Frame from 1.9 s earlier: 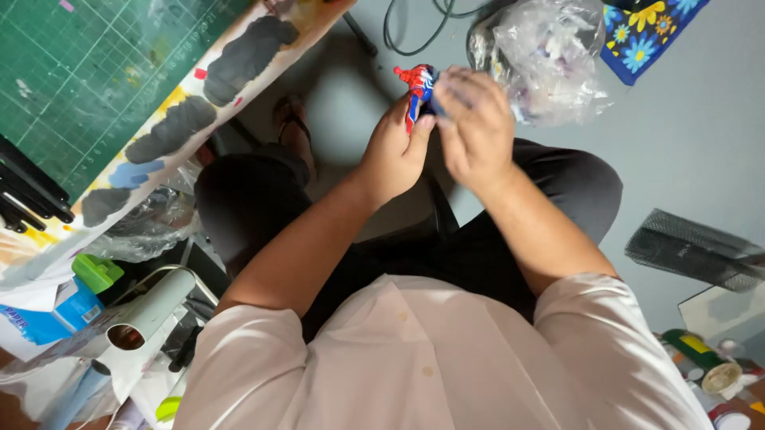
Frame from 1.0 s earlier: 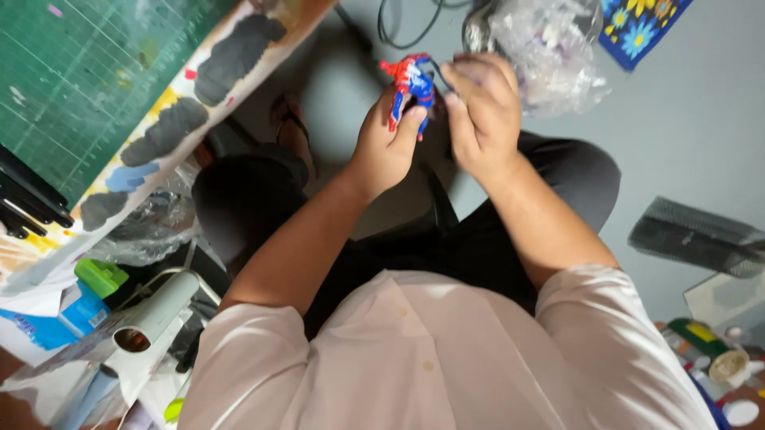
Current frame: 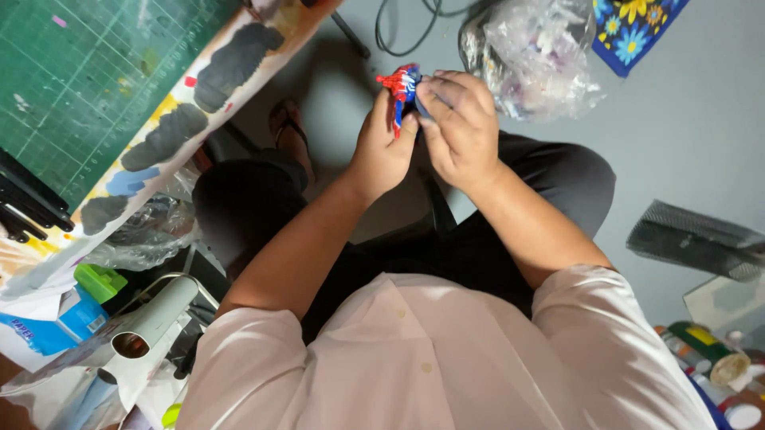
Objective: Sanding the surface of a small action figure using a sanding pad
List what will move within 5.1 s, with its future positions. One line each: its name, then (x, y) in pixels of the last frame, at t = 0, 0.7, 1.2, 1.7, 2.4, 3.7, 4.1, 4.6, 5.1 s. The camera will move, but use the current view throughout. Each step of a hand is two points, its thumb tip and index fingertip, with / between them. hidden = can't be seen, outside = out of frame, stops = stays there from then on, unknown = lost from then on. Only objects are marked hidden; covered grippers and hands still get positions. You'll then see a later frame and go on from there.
red and blue Spider-Man action figure: (403, 90) (418, 88) (412, 85) (406, 86) (411, 88) (410, 115) (412, 129) (409, 137) (415, 140)
small blue-grey sanding pad: (421, 100) (435, 93) (428, 90) (424, 95) (434, 91) (445, 120) (432, 136) (428, 151) (449, 117)
left hand: (414, 112)/(410, 80) (422, 114)/(425, 89) (413, 111)/(419, 96) (414, 109)/(417, 84) (416, 113)/(418, 80) (410, 129)/(403, 118) (415, 141)/(404, 125) (409, 151)/(393, 145) (411, 153)/(397, 145)
right hand: (424, 118)/(419, 88) (439, 101)/(434, 80) (433, 106)/(427, 79) (424, 111)/(422, 87) (436, 103)/(431, 80) (458, 118)/(439, 110) (434, 137)/(419, 124) (433, 157)/(417, 147) (461, 129)/(444, 104)

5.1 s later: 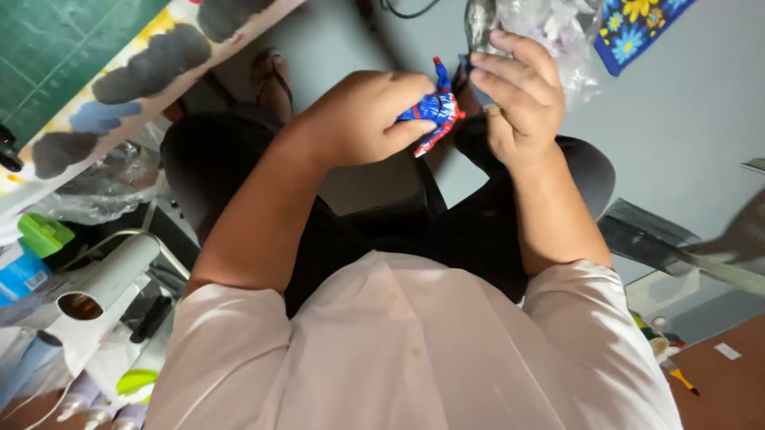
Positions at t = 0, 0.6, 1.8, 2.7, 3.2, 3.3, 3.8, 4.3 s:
red and blue Spider-Man action figure: (433, 110) (428, 78) (445, 80) (433, 99) (456, 57) (464, 62) (442, 71) (438, 76)
small blue-grey sanding pad: (479, 88) (458, 100) (505, 53) (454, 40) (504, 10) (507, 9) (478, 22) (483, 28)
left hand: (427, 124)/(412, 113) (431, 91)/(440, 61) (444, 90)/(446, 68) (413, 71)/(412, 89) (398, 62)/(396, 38) (410, 62)/(397, 37) (430, 57)/(434, 68) (436, 67)/(442, 67)
right hand: (492, 104)/(475, 74) (465, 103)/(455, 82) (518, 68)/(506, 44) (463, 53)/(456, 32) (506, 36)/(514, 9) (508, 34)/(518, 6) (482, 48)/(486, 19) (484, 52)/(489, 25)

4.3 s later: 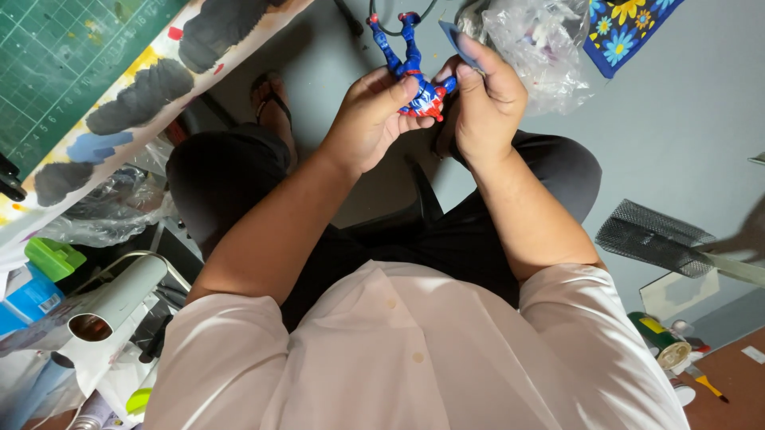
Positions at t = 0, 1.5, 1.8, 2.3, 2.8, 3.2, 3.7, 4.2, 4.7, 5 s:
red and blue Spider-Man action figure: (418, 91) (399, 93) (409, 90) (409, 93) (394, 65) (396, 64) (414, 65) (380, 64) (406, 87) (406, 87)
small blue-grey sanding pad: (458, 43) (433, 90) (474, 103) (429, 128) (455, 85) (442, 69) (467, 57) (487, 52) (452, 68) (452, 63)
left hand: (415, 82)/(422, 82) (408, 73)/(407, 80) (411, 108)/(416, 93) (410, 105)/(406, 105) (399, 65)/(397, 66) (404, 65)/(396, 62) (417, 75)/(426, 48) (393, 54)/(394, 43) (423, 108)/(418, 71) (421, 107)/(409, 44)
right hand: (461, 66)/(463, 40) (430, 115)/(423, 98) (487, 123)/(474, 107) (442, 134)/(419, 127) (470, 97)/(459, 90) (440, 71)/(427, 68) (467, 58)/(454, 65) (493, 51)/(481, 47) (449, 68)/(443, 71) (449, 65)/(437, 68)

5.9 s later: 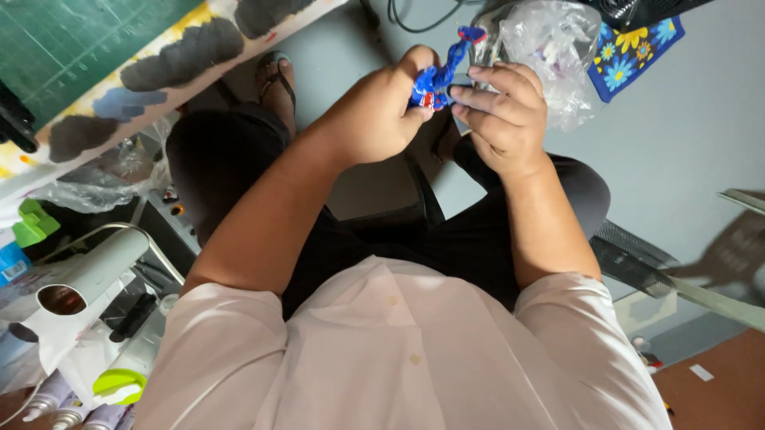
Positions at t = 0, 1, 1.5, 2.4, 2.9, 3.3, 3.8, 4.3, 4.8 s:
red and blue Spider-Man action figure: (432, 87) (439, 81) (433, 81) (423, 64) (420, 64) (430, 76) (415, 59) (418, 67) (425, 72)
small blue-grey sanding pad: (464, 115) (474, 99) (462, 110) (461, 108) (447, 60) (453, 72) (443, 69) (476, 45) (491, 42)
left hand: (421, 112)/(428, 78) (431, 101)/(432, 78) (433, 100)/(439, 59) (425, 86)/(427, 46) (428, 87)/(437, 53) (430, 98)/(436, 59) (426, 79)/(420, 60) (434, 89)/(422, 65) (434, 90)/(431, 70)
right hand: (442, 112)/(450, 117) (466, 89)/(463, 89) (451, 97)/(456, 109) (457, 97)/(452, 108) (452, 101)/(444, 75) (463, 91)/(447, 73) (456, 102)/(437, 84) (483, 69)/(469, 55) (510, 73)/(493, 48)

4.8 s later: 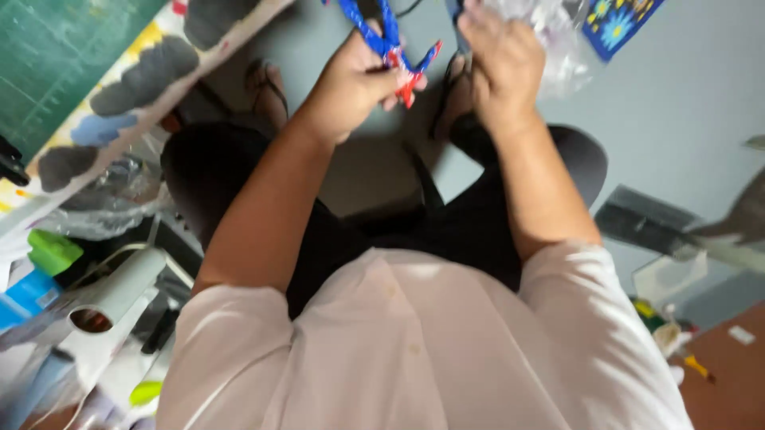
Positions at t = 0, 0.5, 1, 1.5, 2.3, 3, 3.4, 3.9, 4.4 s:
red and blue Spider-Man action figure: (396, 57) (396, 50) (396, 57) (393, 59) (408, 46) (446, 69) (444, 80) (449, 88) (452, 96)
small blue-grey sanding pad: (458, 17) (422, 53) (436, 57) (469, 20) (443, 11) (449, 8) (433, 24) (436, 32) (456, 24)
left hand: (408, 74)/(401, 54) (409, 71)/(400, 50) (404, 67)/(410, 44) (401, 59)/(402, 43) (404, 39)/(401, 7) (423, 82)/(448, 65) (431, 103)/(431, 109) (437, 100)/(450, 108) (444, 107)/(468, 115)
right hand: (482, 46)/(461, 22) (446, 99)/(420, 71) (448, 72)/(432, 59) (482, 39)/(473, 19) (452, 40)/(456, 9) (467, 28)/(457, 8) (453, 32)/(441, 22) (456, 39)/(445, 29) (460, 31)/(452, 17)

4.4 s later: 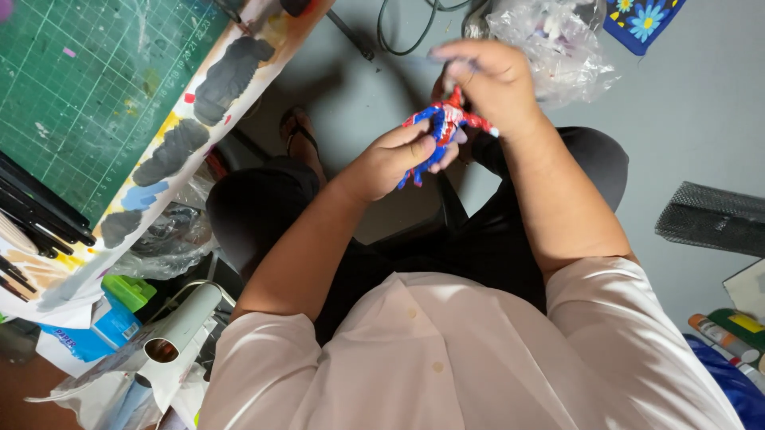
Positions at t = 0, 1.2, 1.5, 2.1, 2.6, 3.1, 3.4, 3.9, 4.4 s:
red and blue Spider-Man action figure: (443, 127) (402, 100) (407, 107) (405, 108) (414, 100) (396, 103) (396, 96) (400, 101) (407, 95)
small blue-grey sanding pad: (442, 60) (416, 106) (418, 96) (415, 107) (427, 94) (404, 96) (399, 88) (410, 77) (440, 75)
left hand: (435, 138)/(463, 141) (428, 113)/(423, 94) (430, 117)/(426, 97) (425, 120)/(428, 96) (428, 118)/(425, 97) (386, 81)/(394, 91) (383, 77)/(389, 93) (385, 78)/(397, 88) (391, 72)/(406, 79)
right hand: (448, 65)/(437, 54) (436, 117)/(421, 105) (440, 127)/(420, 114) (427, 133)/(416, 119) (447, 115)/(438, 100) (424, 108)/(405, 101) (415, 111)/(398, 97) (432, 97)/(410, 90) (454, 64)/(449, 54)

